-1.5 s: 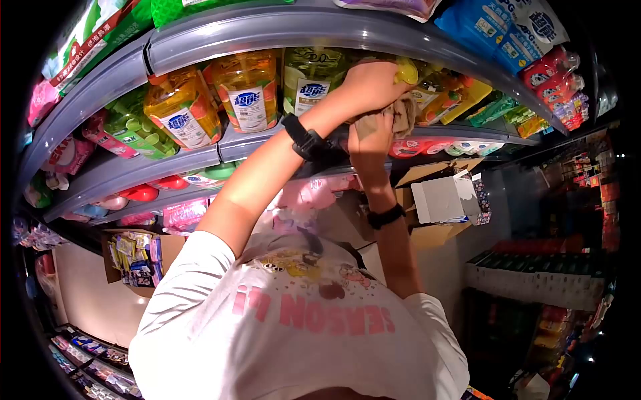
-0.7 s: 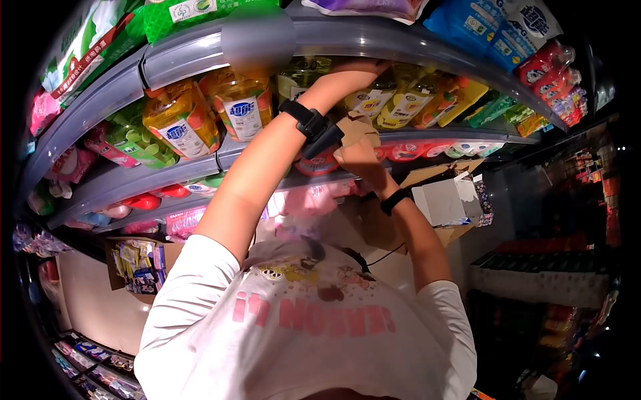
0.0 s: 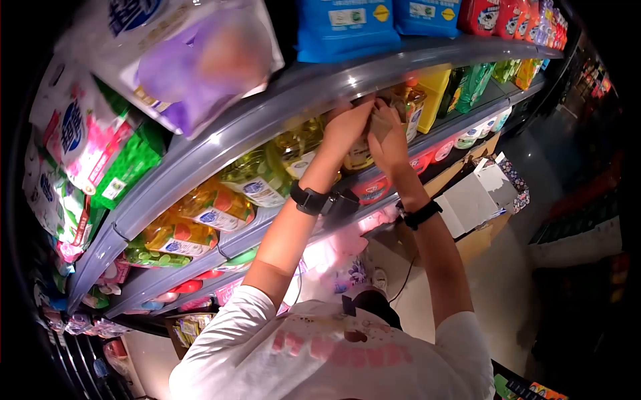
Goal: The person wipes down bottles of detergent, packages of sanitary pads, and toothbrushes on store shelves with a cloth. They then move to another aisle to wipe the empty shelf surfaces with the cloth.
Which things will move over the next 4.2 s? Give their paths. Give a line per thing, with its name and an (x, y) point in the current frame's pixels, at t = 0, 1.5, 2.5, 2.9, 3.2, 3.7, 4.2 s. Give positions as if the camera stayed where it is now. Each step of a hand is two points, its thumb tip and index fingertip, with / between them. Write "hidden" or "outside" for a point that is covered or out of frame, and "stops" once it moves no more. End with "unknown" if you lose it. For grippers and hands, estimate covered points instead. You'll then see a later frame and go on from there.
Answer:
brown cleaning cloth: (382, 118) (380, 146) (340, 142) (362, 148) (364, 164) (396, 116) (378, 148)
clear yellow detergent bottle with yellow cap: (356, 148) (385, 159) (379, 164) (389, 163) (393, 165) (381, 146) (370, 123)
left hand: (375, 85)/(362, 85) (377, 134)/(360, 114) (401, 189)/(392, 172) (406, 185)/(409, 165) (414, 190)/(413, 168) (403, 166)/(386, 128) (368, 98)/(351, 90)
right hand: (365, 127)/(369, 101) (375, 118)/(363, 120) (338, 137)/(332, 142) (362, 133)/(353, 143) (348, 158)/(354, 155) (405, 110)/(389, 113) (380, 171)/(370, 159)

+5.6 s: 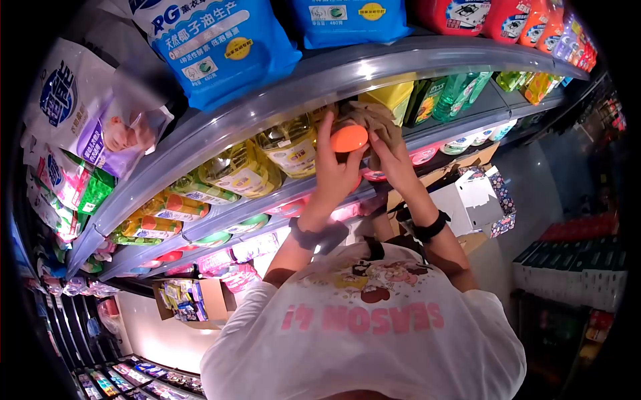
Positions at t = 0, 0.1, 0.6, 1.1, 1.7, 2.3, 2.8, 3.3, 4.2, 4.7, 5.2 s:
brown cleaning cloth: (375, 122) (373, 126) (347, 147) (334, 163) (349, 124) (364, 136) (358, 158) (382, 150) (435, 141) (442, 128) (397, 111)
orange detergent bottle with orange cap: (351, 145) (352, 154) (356, 174) (365, 183) (351, 160) (340, 129) (349, 119) (336, 121) stops
opaque yellow detergent jug with white pump: (391, 101) (391, 101) (391, 101) (391, 101) (391, 101) (391, 101) (391, 101) (400, 107) (397, 110) (404, 136) (392, 143)
left hand: (360, 141)/(323, 108) (358, 155)/(328, 122) (364, 190)/(372, 168) (376, 207)/(389, 193) (366, 195)/(372, 175) (342, 93)/(334, 85) (344, 106)/(333, 85) (417, 83)/(396, 60) (407, 73)/(395, 61) (436, 164)/(420, 121) (428, 177)/(435, 164)
right hand: (373, 131)/(370, 113) (375, 123)/(370, 112) (363, 144)/(353, 142) (345, 163)/(335, 159) (346, 127)/(344, 127) (355, 166)/(346, 135) (353, 182)/(346, 172) (388, 163)/(384, 154) (449, 142)/(445, 131) (439, 154)/(428, 129) (404, 118)/(395, 123)

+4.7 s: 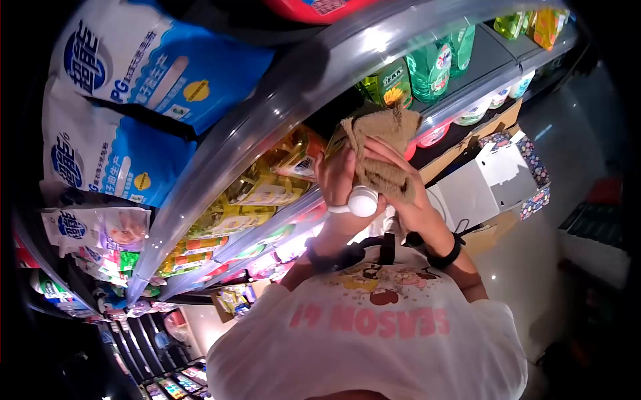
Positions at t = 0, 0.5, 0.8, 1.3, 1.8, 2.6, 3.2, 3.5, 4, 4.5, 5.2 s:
brown cleaning cloth: (383, 148) (356, 118) (346, 161) (393, 133) (336, 132) (353, 122) (368, 132) (360, 159) (367, 162) (436, 83) (427, 71)
opaque yellow detergent jug with white pump: (353, 160) (363, 154) (370, 171) (359, 145) (338, 138) (336, 120) (346, 111) (345, 120) (347, 119) (338, 119) (338, 119)
left hand: (393, 188)/(354, 146) (390, 201)/(393, 187) (389, 211)/(392, 211) (389, 177)/(374, 146) (317, 86)/(316, 73) (333, 92)/(319, 71) (349, 99)/(320, 76) (349, 103)/(317, 77) (345, 117)/(329, 98) (395, 105)/(380, 63) (398, 41)/(398, 32)
right hand: (379, 188)/(363, 155) (364, 125)/(360, 131) (368, 166)/(363, 163) (403, 145)/(394, 131) (324, 159)/(319, 114) (353, 149)/(330, 134) (366, 166)/(351, 148) (351, 174)/(342, 156) (375, 165)/(367, 158) (433, 111)/(426, 81) (400, 92)/(399, 59)

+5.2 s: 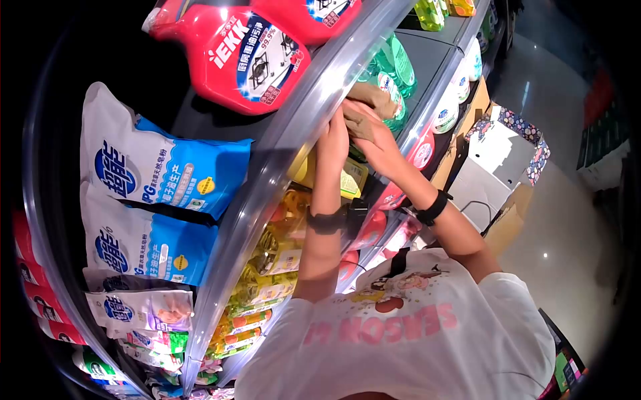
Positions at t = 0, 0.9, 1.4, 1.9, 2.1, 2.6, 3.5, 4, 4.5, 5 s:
brown cleaning cloth: (369, 106) (391, 150) (364, 126) (302, 153) (221, 251) (315, 380) outside outside outside outside
left hand: (334, 95)/(334, 86) (348, 121)/(328, 100) (352, 154)/(338, 123) (282, 231)/(255, 226) (241, 277)/(219, 265) (303, 379)/(292, 376) outside outside outside outside
right hand: (357, 134)/(344, 107) (389, 140)/(391, 136) (356, 157)/(349, 124) (307, 231)/(289, 203) (240, 283)/(210, 260) (295, 372)/(293, 369) outside outside outside outside

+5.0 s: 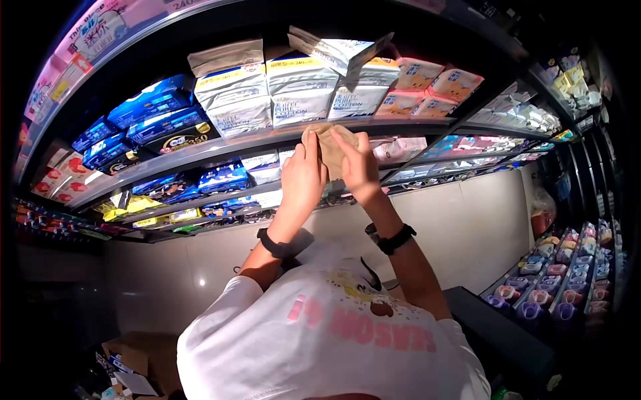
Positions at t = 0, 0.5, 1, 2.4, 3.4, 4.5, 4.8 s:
brown cleaning cloth: (329, 147) (330, 136) (364, 132) (445, 137) (442, 130) (369, 146) (359, 141)
left hand: (318, 161)/(310, 130) (332, 154)/(325, 132) (367, 147)/(362, 127) (440, 150)/(441, 127) (443, 148)/(444, 123) (361, 156)/(357, 126) (353, 157)/(349, 126)
right hand: (347, 154)/(335, 130) (343, 154)/(339, 128) (378, 146)/(373, 124) (447, 146)/(451, 124) (447, 145)/(450, 125) (381, 145)/(370, 124) (372, 147)/(363, 123)

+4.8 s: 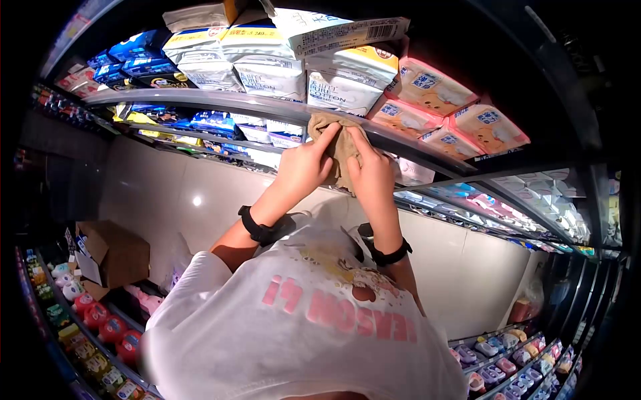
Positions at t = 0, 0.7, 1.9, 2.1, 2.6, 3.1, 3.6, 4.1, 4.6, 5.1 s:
brown cleaning cloth: (339, 142) (343, 152) (322, 138) (320, 136) (351, 141) (392, 154) (468, 195) (481, 189) (493, 198) (523, 214)
left hand: (327, 156)/(334, 120) (324, 153)/(342, 125) (316, 151)/(322, 120) (314, 153)/(322, 121) (344, 158)/(354, 126) (385, 171)/(397, 141) (455, 207)/(476, 189) (468, 202)/(479, 188) (482, 211)/(495, 191) (516, 223)/(529, 211)
right hand: (352, 155)/(353, 124) (355, 158)/(360, 132) (336, 153)/(337, 127) (336, 153)/(338, 126) (361, 163)/(367, 136) (400, 178)/(410, 154) (470, 211)/(483, 197) (484, 201)/(495, 188) (496, 211)/(507, 197) (523, 224)/(530, 212)

